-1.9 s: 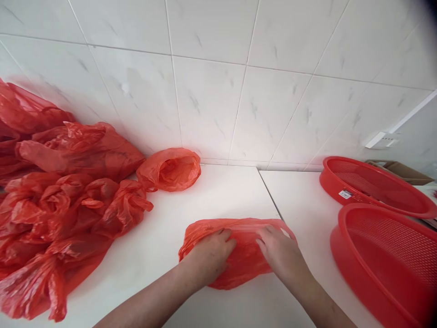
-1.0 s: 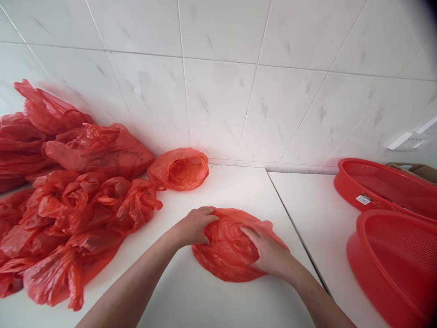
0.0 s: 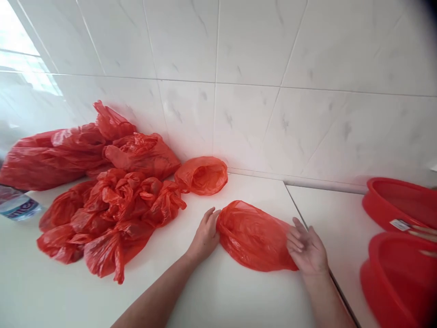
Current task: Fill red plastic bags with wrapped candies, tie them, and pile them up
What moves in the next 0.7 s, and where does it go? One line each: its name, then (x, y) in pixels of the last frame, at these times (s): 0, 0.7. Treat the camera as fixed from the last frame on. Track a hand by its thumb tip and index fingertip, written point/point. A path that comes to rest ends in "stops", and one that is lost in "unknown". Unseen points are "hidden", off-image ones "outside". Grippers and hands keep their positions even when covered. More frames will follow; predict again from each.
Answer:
left hand: (213, 232)/(221, 212) (218, 225)/(218, 227)
right hand: (308, 226)/(294, 221) (310, 259)/(308, 265)

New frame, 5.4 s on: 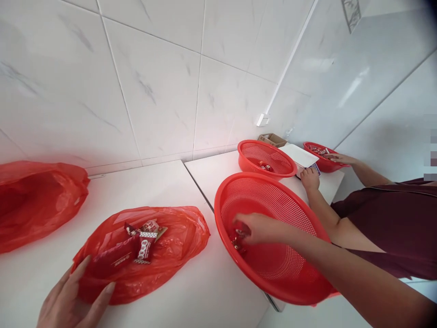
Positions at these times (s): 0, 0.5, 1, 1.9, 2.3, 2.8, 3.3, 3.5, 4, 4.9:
red plastic bag: hidden hidden (143, 256) (145, 256) (91, 269) (51, 298) (137, 255) (127, 250) (105, 258) (103, 257)
handful of wrapped candies: (240, 239) (237, 240) (188, 244) (141, 270) hidden hidden hidden hidden hidden hidden
right hand: (246, 242)/(239, 232) (246, 243)/(241, 237) (175, 251)/(166, 253) (193, 265)/(202, 241) (173, 222)/(190, 188) (178, 187)/(199, 165) (162, 260)/(178, 219) (146, 228)/(148, 224) (137, 219)/(149, 190) (100, 216)/(103, 205)

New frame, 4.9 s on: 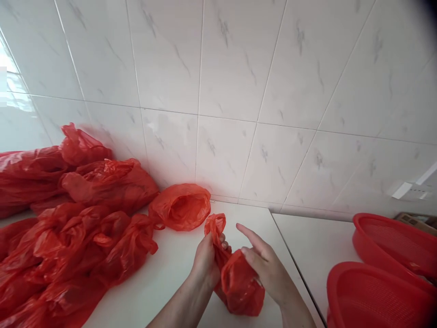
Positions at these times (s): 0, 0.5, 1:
red plastic bag: (237, 273) (249, 280) (242, 286)
left hand: (222, 234)/(216, 242) (257, 261)/(243, 229) (234, 235)/(238, 232)
right hand: (251, 243)/(240, 231) (251, 230)/(251, 241) (243, 248)/(239, 248)

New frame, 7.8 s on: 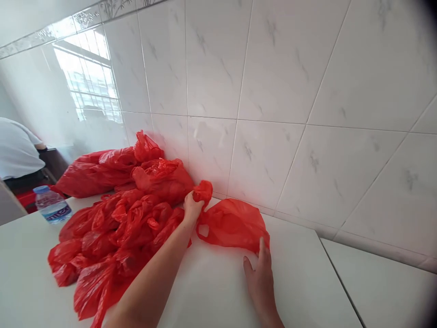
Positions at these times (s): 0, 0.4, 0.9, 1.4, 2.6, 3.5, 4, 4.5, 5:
red plastic bag: (203, 193) (207, 201) stops
red plastic bag: (234, 225) (246, 229) (242, 247) outside outside outside outside outside outside
left hand: (202, 198)/(198, 190) (223, 245)/(224, 222) (243, 290)/(246, 288) outside outside/(233, 297) outside/(242, 295) outside/(239, 307) outside/(235, 304) outside/(232, 308)
right hand: (249, 254)/(263, 237) (257, 255)/(274, 241) (248, 296)/(246, 279) outside outside/(296, 327) (306, 324)/(302, 315) outside outside outside

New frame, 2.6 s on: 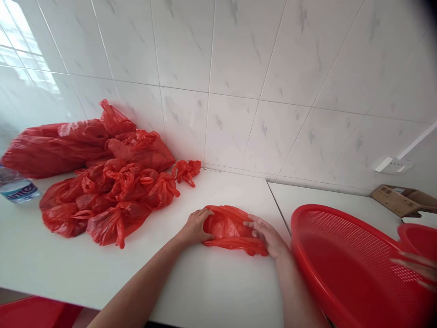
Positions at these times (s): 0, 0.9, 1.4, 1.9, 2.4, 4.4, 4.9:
handful of wrapped candies: hidden (343, 244) (343, 244) (343, 244) (343, 244) (330, 234) (322, 230)
left hand: (211, 237)/(214, 215) (211, 238)/(219, 210) (209, 235)/(218, 214) (209, 231)/(216, 211) (210, 225)/(214, 212) unknown
right hand: (254, 220)/(249, 217) (253, 214)/(252, 213) (261, 215)/(257, 218) (260, 209)/(253, 216) (267, 226)/(266, 219) (340, 249)/(333, 229) (321, 232)/(322, 229)

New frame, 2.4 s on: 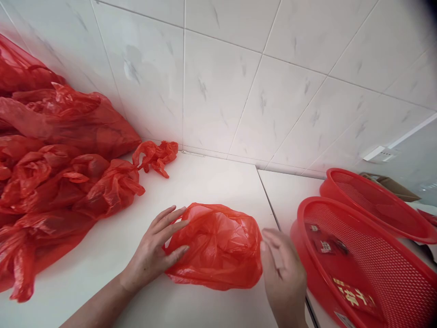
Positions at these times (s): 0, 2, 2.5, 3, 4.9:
red plastic bag: (215, 246) hidden hidden (233, 223) (236, 221)
handful of wrapped candies: (328, 243) (324, 232) (313, 225) (330, 213) (229, 218)
right hand: (264, 244)/(262, 232) (332, 251)/(326, 227) (311, 228)/(311, 224) (319, 211)/(317, 212) unknown

